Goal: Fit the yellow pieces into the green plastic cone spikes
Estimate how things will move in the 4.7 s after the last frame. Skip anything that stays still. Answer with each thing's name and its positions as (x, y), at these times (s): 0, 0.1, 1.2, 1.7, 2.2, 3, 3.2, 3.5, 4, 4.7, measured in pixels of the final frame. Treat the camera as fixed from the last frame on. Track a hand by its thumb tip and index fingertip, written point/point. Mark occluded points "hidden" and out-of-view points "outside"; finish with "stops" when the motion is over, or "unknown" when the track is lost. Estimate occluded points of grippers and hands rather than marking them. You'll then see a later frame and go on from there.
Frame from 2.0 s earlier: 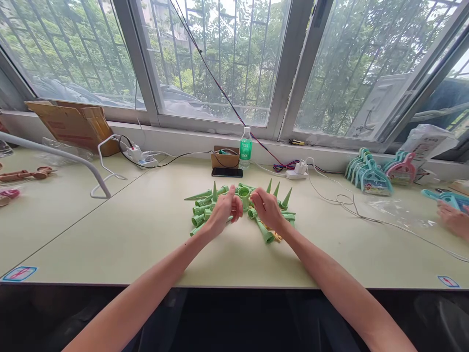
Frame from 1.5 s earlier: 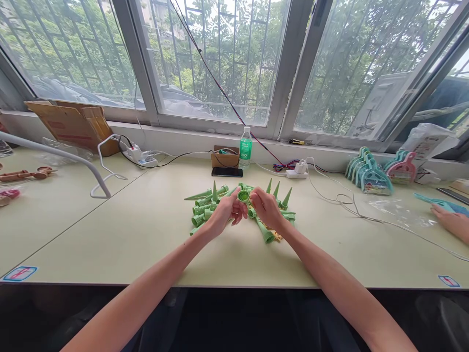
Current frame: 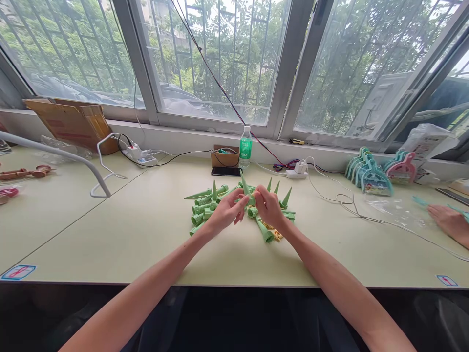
green plastic cone spike: (245, 187) (245, 188) (253, 196) (248, 194) (248, 198) (248, 201) (247, 194) (244, 189) (244, 191) (248, 194)
left hand: (252, 197)/(247, 203) (252, 199)/(248, 202) (246, 191)/(243, 211) (253, 200)/(238, 204) (249, 205)/(252, 199) (238, 200)/(250, 196) (241, 194)/(241, 191) (249, 194)/(243, 204) (252, 200)/(249, 200) (252, 199)/(250, 197)

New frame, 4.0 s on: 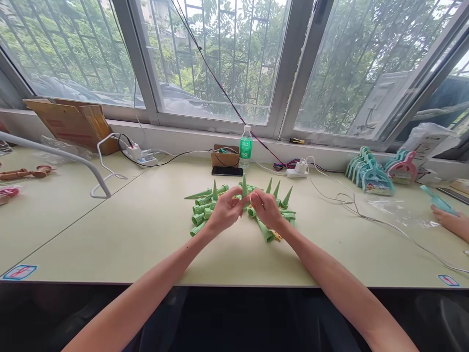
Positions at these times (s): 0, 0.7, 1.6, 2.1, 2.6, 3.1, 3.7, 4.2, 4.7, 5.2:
left hand: (252, 200)/(249, 200) (252, 199)/(250, 196) (252, 197)/(245, 193) (255, 207)/(246, 200) (239, 187)/(240, 198) (244, 188)/(249, 208) (247, 194)/(247, 205) (252, 203)/(255, 197) (250, 200)/(256, 200) (249, 197)/(254, 199)

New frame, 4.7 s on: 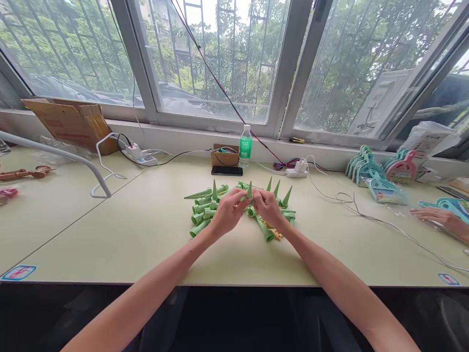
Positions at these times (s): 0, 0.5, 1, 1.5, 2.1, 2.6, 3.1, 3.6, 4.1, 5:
left hand: (250, 200)/(256, 199) (249, 196)/(254, 198) (249, 195)/(248, 204) (246, 195)/(250, 203) (247, 197)/(247, 206) (246, 193)/(245, 207) (247, 195)/(244, 207) (247, 195)/(244, 208) (246, 194)/(243, 209) (241, 189)/(242, 207)
right hand: (253, 189)/(259, 204) (252, 191)/(257, 205) (250, 195)/(259, 204) (246, 199)/(254, 207) (242, 201)/(250, 206) (240, 201)/(252, 208) (240, 204)/(251, 211) stops

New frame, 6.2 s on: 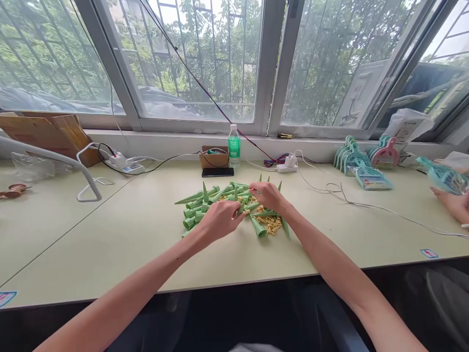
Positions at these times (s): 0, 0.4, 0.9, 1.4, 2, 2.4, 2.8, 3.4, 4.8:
green plastic cone spike: (237, 200) (236, 207) (234, 208) (230, 214) stops
left hand: (244, 214)/(233, 220) (241, 215)/(231, 220) (241, 213)/(232, 217) (237, 206)/(224, 218) (236, 206)/(224, 219) (236, 206)/(223, 218) (232, 199)/(222, 214) (231, 200)/(229, 203) (242, 208)/(236, 208)
right hand: (251, 191)/(250, 194) (256, 191)/(255, 195) (256, 196)/(258, 201) (258, 201)/(262, 206) (265, 208)/(260, 210) (264, 209)/(260, 212) (249, 195)/(248, 198) (238, 201)/(234, 202) (244, 192)/(240, 190)

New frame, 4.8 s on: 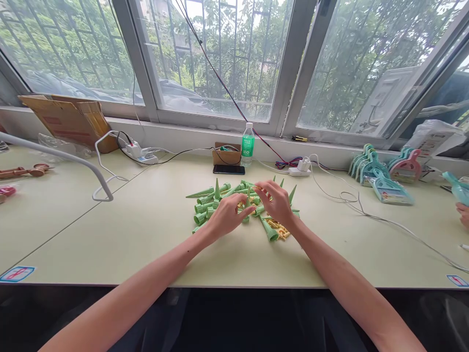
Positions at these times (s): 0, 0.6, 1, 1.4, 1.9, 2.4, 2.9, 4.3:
left hand: (254, 207)/(247, 207) (249, 202)/(241, 209) (239, 188)/(235, 194) (239, 187)/(236, 192) (240, 189)/(238, 194) (239, 188)/(237, 194) (240, 191)/(237, 196) (241, 192)/(237, 198)
right hand: (258, 191)/(254, 189) (256, 192)/(251, 190) (254, 193)/(252, 193) (252, 196)/(249, 195) (247, 200)/(245, 200) (247, 201)/(243, 200) stops

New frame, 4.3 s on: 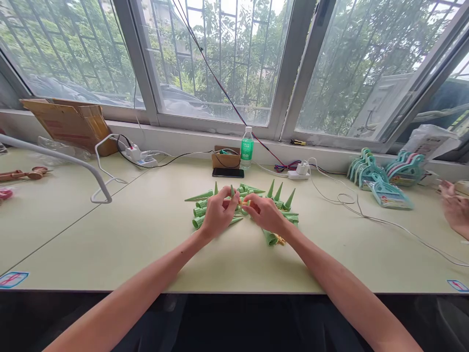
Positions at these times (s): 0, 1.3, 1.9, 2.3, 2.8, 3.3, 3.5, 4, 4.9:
right hand: (243, 207)/(243, 205) (243, 206)/(245, 209) (243, 209)/(244, 208) (242, 208)/(249, 214) (243, 207)/(254, 216) (242, 208)/(246, 211) (242, 208)/(252, 216) stops

